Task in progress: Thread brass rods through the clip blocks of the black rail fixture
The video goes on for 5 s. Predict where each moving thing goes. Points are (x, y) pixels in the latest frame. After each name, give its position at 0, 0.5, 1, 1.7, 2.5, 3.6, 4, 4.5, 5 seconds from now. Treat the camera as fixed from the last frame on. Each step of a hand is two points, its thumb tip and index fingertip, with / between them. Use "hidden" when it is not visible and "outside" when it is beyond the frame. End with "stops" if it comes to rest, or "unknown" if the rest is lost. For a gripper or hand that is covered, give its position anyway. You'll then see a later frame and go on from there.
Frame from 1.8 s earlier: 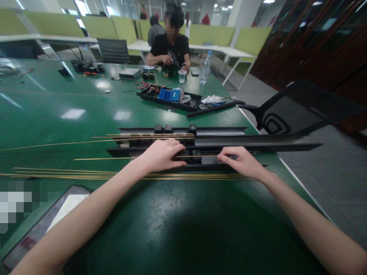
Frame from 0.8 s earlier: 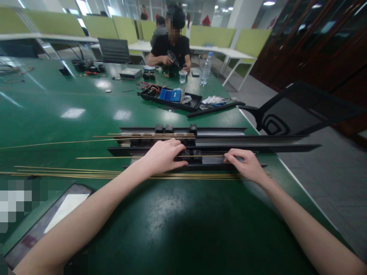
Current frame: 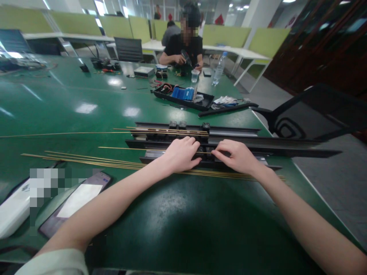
right hand: (213, 152)/(218, 157) (215, 154)/(217, 160) (220, 154)/(221, 160) (227, 155)/(227, 161) (236, 155)/(233, 160) (220, 150)/(220, 154) (212, 151)/(219, 158) (216, 153)/(220, 160) (223, 154)/(225, 160)

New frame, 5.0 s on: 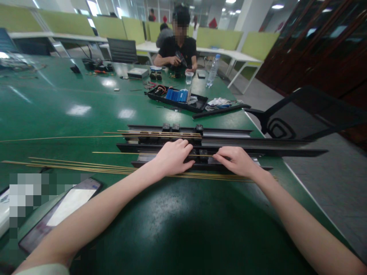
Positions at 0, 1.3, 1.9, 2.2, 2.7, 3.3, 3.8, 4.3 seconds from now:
right hand: (215, 156)/(217, 162) (228, 157)/(228, 162) (235, 157)/(233, 162) (239, 158)/(237, 165) (241, 158)/(239, 164) (224, 152)/(220, 154) (206, 156)/(212, 160) (206, 156)/(212, 160)

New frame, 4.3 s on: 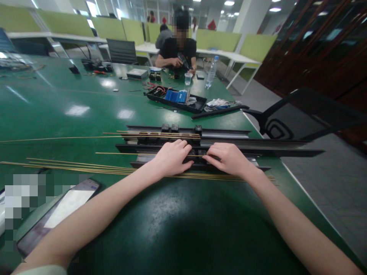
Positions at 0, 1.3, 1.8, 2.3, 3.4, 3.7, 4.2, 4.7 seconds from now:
right hand: (205, 157)/(211, 160) (209, 157)/(212, 160) (212, 157)/(214, 161) (215, 158)/(216, 161) (221, 158)/(221, 161) (225, 159)/(223, 161) (227, 157)/(226, 161) (228, 156)/(228, 161)

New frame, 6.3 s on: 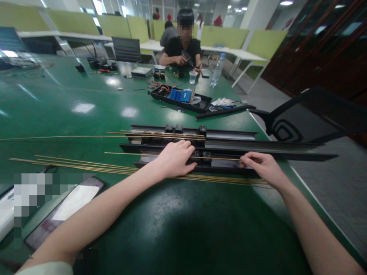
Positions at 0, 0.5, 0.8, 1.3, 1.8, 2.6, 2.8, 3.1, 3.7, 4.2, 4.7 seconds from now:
right hand: (240, 158)/(241, 164) (243, 158)/(243, 164) (245, 159)/(244, 164) (250, 159)/(248, 164) (251, 155)/(245, 157) (210, 159)/(215, 163) (211, 159)/(215, 163) (212, 159)/(215, 164) (215, 158)/(217, 164) stops

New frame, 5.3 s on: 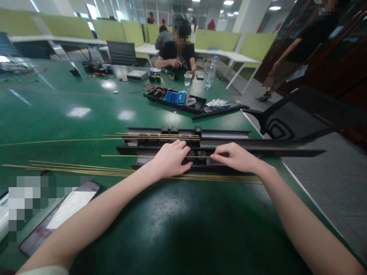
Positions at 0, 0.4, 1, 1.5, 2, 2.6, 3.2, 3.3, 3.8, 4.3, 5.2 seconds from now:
right hand: (212, 156)/(217, 163) (213, 157)/(218, 163) (215, 157)/(218, 163) (216, 157)/(220, 163) (218, 158)/(222, 164) (222, 158)/(224, 163) (225, 158)/(228, 163) (225, 158)/(229, 163) (228, 158)/(232, 163) (232, 159)/(236, 164) (238, 158)/(245, 164)

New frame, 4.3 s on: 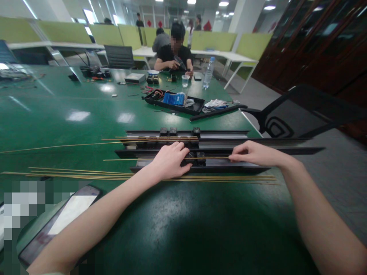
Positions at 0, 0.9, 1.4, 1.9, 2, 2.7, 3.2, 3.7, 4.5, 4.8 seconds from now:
right hand: (230, 159)/(235, 165) (237, 159)/(244, 165) (239, 159)/(245, 165) (243, 161)/(243, 165) (243, 162)/(243, 165) (242, 151)/(253, 161) (202, 160)/(199, 159) (206, 159)/(202, 161) (210, 159)/(206, 160) (213, 160)/(209, 160)

